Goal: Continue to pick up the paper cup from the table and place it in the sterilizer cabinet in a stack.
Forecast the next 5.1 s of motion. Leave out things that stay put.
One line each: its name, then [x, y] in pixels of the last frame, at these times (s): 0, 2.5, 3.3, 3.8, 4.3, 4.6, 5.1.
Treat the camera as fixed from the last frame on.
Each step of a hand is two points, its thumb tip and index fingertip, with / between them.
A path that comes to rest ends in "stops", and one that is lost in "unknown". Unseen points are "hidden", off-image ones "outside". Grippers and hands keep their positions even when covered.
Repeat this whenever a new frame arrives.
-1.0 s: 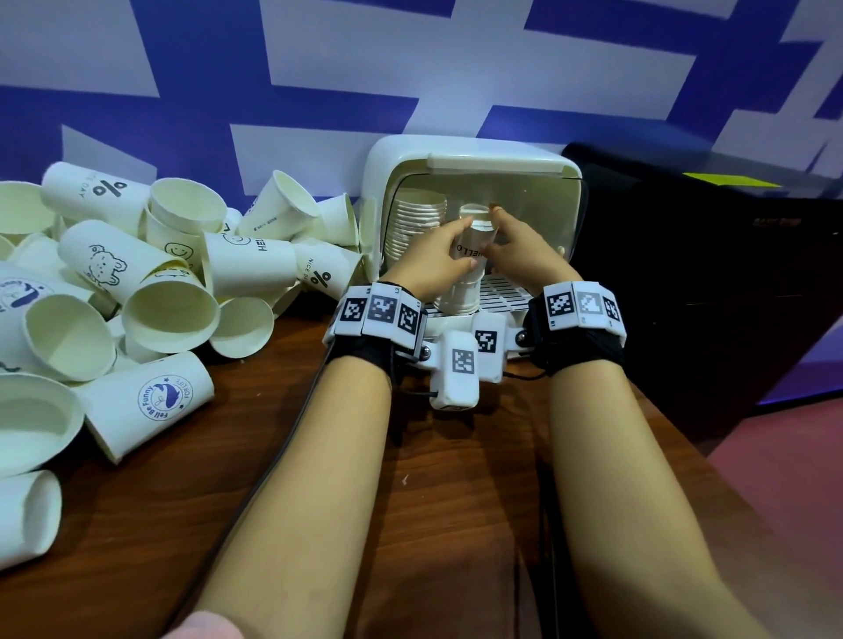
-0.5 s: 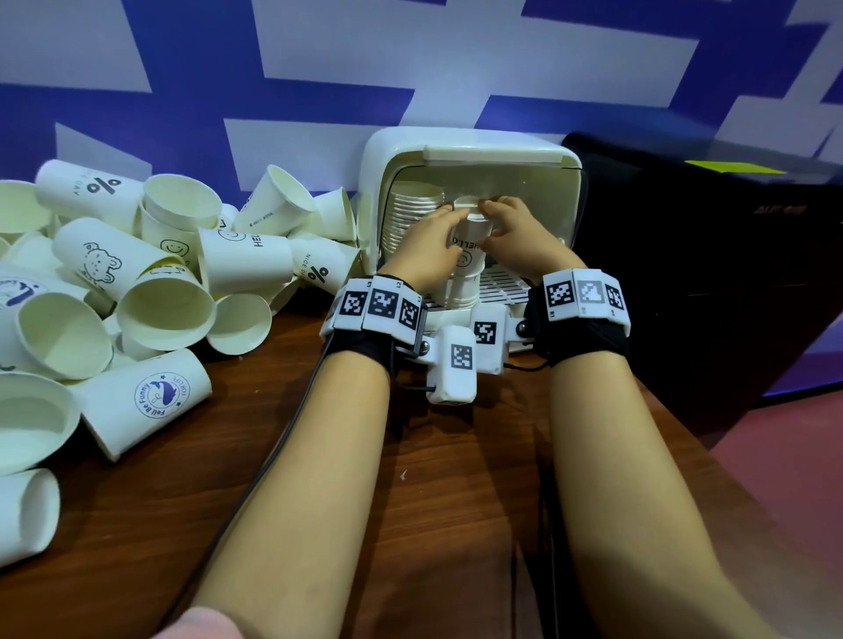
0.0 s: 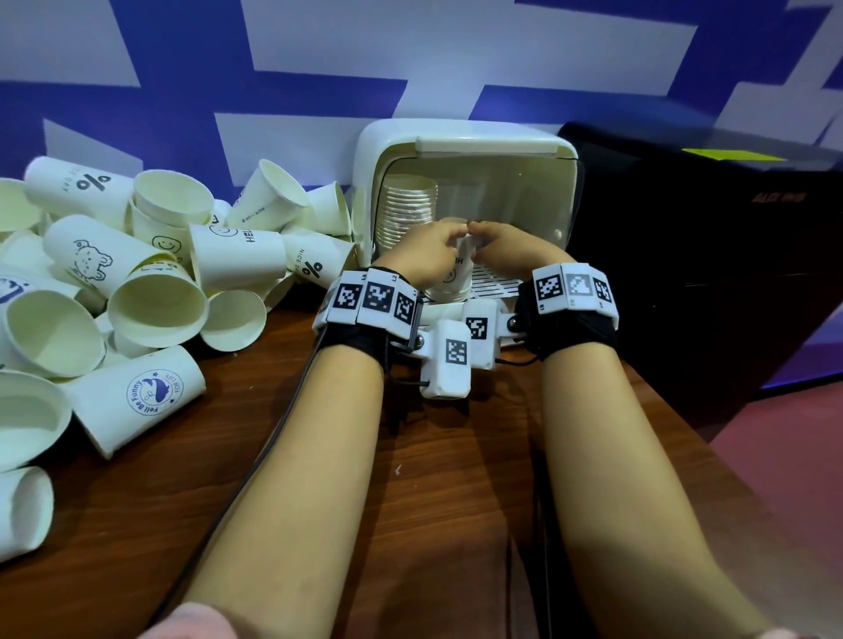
paper cup with blue whale logo: [136, 398] hidden [317, 234] [467, 182] [493, 191] [481, 191] [468, 197]
left hand: [452, 249]/[472, 230] [198, 386]/[204, 356] [339, 215]/[304, 166] [488, 192]/[452, 143] [486, 196]/[480, 162] [480, 200]/[471, 163] [475, 202]/[460, 156]
right hand: [480, 258]/[464, 233] [214, 389]/[215, 394] [326, 186]/[321, 205] [477, 168]/[470, 162] [516, 176]/[504, 170] [503, 183]/[499, 173] [494, 194]/[497, 174]

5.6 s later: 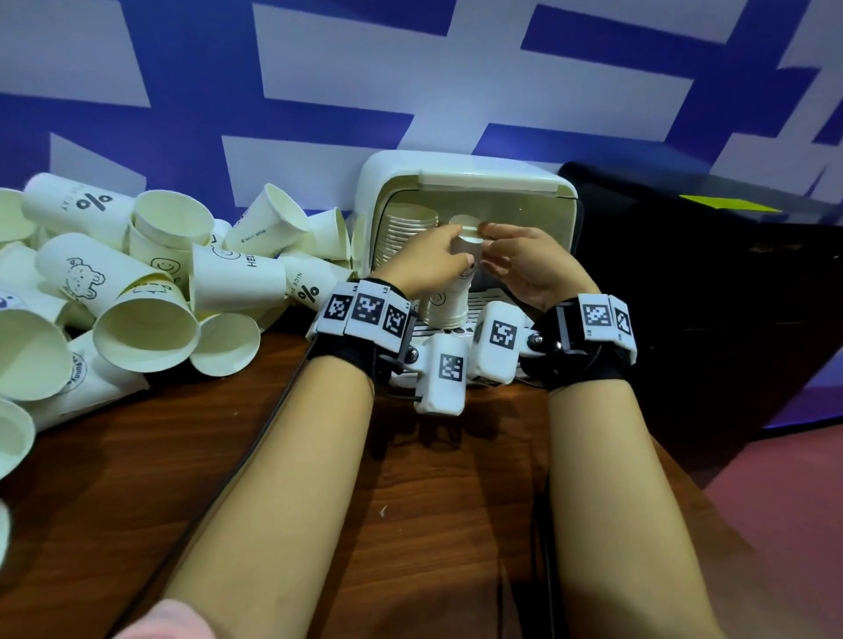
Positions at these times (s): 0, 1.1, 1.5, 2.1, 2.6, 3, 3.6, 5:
paper cup with blue whale logo: [460, 258] [464, 269] [462, 289] [456, 291] stops
white Bear paper cup: [145, 325] [145, 325] [145, 325] [145, 325] [145, 325] [145, 325] [145, 325] [202, 324]
left hand: [472, 255]/[462, 229] [477, 253]/[479, 243] [474, 278]/[475, 266] [471, 284]/[460, 241] [458, 269]/[470, 272] [334, 254]/[350, 274] [155, 284]/[125, 262] [180, 256]/[164, 312]
right hand: [483, 249]/[475, 231] [484, 255]/[474, 230] [476, 270]/[468, 252] [472, 265]/[460, 242] [470, 238]/[463, 245] [377, 208]/[376, 222] [213, 281]/[213, 295] [209, 280]/[220, 309]

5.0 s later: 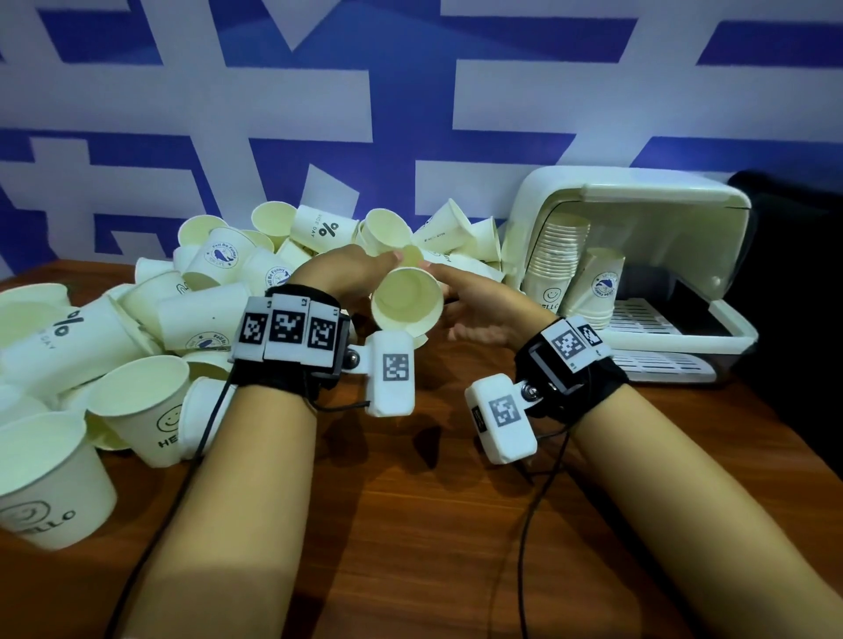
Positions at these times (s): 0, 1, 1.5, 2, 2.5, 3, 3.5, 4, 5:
white Bear paper cup: [407, 299] [433, 309] [531, 258] [663, 224] [657, 226] [653, 231] [631, 244] [613, 287] [603, 276]
left hand: [402, 249]/[382, 289] [436, 261]/[422, 284] [527, 252]/[506, 231] [654, 233]/[640, 196] [652, 245]/[639, 207] [636, 257]/[633, 214] [620, 266]/[610, 224] [605, 289]/[606, 251] [574, 259]/[567, 279]
right hand: [417, 267]/[420, 289] [428, 269]/[431, 291] [520, 271]/[516, 231] [649, 257]/[660, 191] [631, 251]/[667, 202] [627, 257]/[667, 219] [624, 243]/[629, 229] [617, 272]/[612, 264] [592, 232]/[593, 246]

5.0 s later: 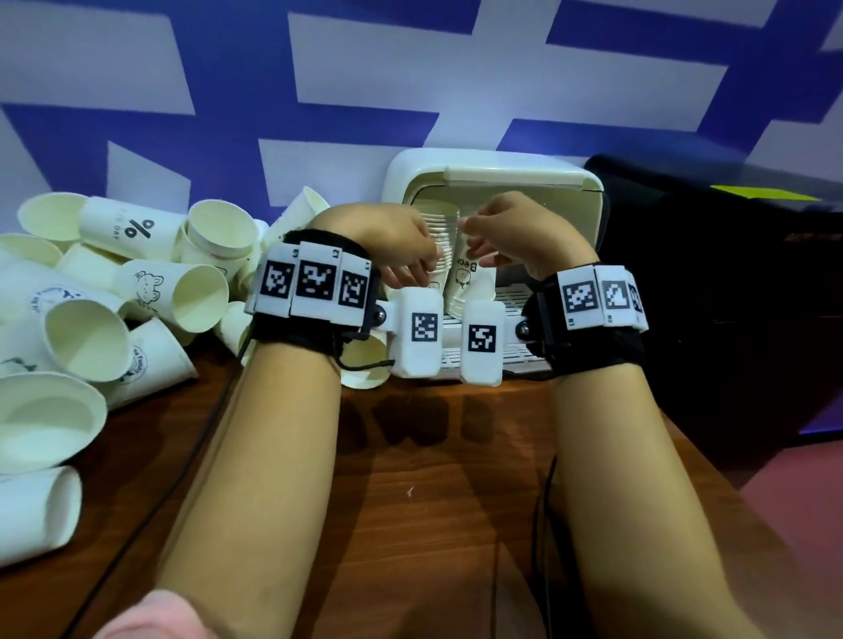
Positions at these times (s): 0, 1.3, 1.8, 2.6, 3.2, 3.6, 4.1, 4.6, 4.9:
white paper cup with black print: [365, 361] [363, 349] [358, 349] [492, 223] [506, 227] [504, 218] [489, 227] stops
left hand: [442, 250]/[436, 273] [343, 315]/[341, 333] [350, 299]/[342, 310] [483, 209]/[493, 185] [502, 226]/[516, 202] [489, 240]/[508, 217] [486, 255]/[500, 221] [500, 256]/[503, 217] [493, 257]/[491, 210]
right hand: [460, 220]/[463, 235] [356, 319]/[369, 320] [351, 316]/[371, 311] [502, 245]/[496, 180] [512, 245]/[525, 193] [501, 243]/[530, 195] [490, 240]/[519, 207] [491, 230]/[517, 201] [498, 230]/[506, 198]

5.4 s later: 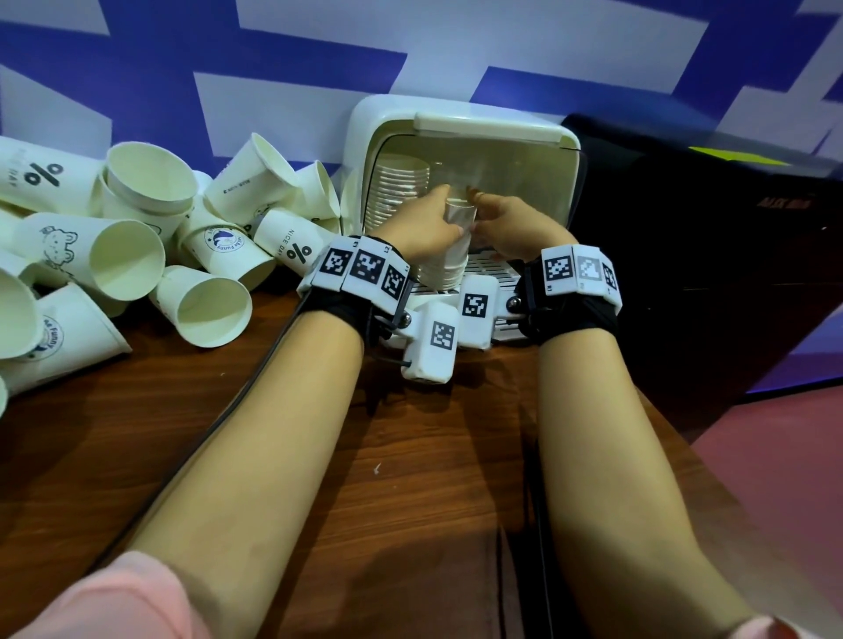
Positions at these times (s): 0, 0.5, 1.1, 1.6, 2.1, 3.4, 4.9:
white paper cup: [204, 306] [204, 306] [204, 306] [204, 306] [199, 304] [313, 245] [478, 178]
left hand: [462, 225]/[448, 182] [466, 228]/[456, 191] [406, 166]/[406, 192] [211, 227]/[201, 257] [200, 271]/[175, 280] [302, 207]/[300, 238] [482, 213]/[460, 143]
right hand: [463, 221]/[464, 186] [459, 232]/[464, 180] [439, 188]/[438, 205] [283, 178]/[289, 191] [210, 253]/[228, 289] [277, 242]/[303, 245] [472, 206]/[508, 154]

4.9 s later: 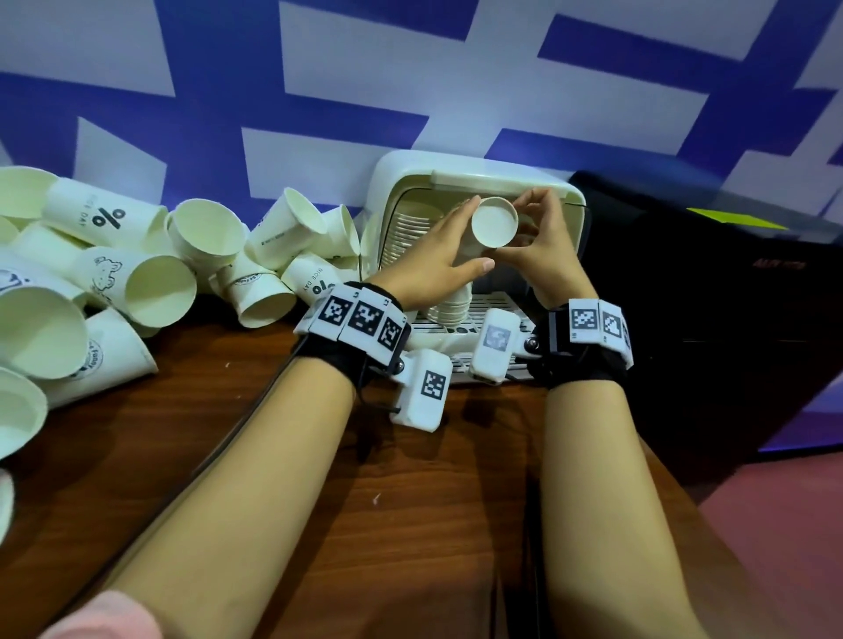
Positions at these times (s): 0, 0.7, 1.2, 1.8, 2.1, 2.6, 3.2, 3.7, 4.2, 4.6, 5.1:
white paper cup: [487, 229] [475, 232] [481, 236] [479, 235] [474, 257] [466, 275] [462, 281] [462, 280] [451, 263] stops
left hand: [489, 261]/[473, 197] [486, 266]/[458, 202] [487, 265]/[467, 211] [491, 245]/[465, 205] [493, 264]/[466, 229] [487, 279]/[459, 243] [483, 282]/[462, 241] [493, 285]/[476, 269] [454, 237]/[443, 262] [301, 269]/[269, 291] [207, 378]/[154, 361]
right hand: [481, 253]/[516, 208] [483, 236]/[501, 215] [486, 225]/[492, 212] [481, 231]/[494, 210] [474, 246]/[485, 228] [474, 261]/[477, 242] [474, 262]/[492, 238] [471, 262]/[473, 265] [441, 238]/[443, 260] [286, 250]/[293, 271] [181, 429]/[187, 380]

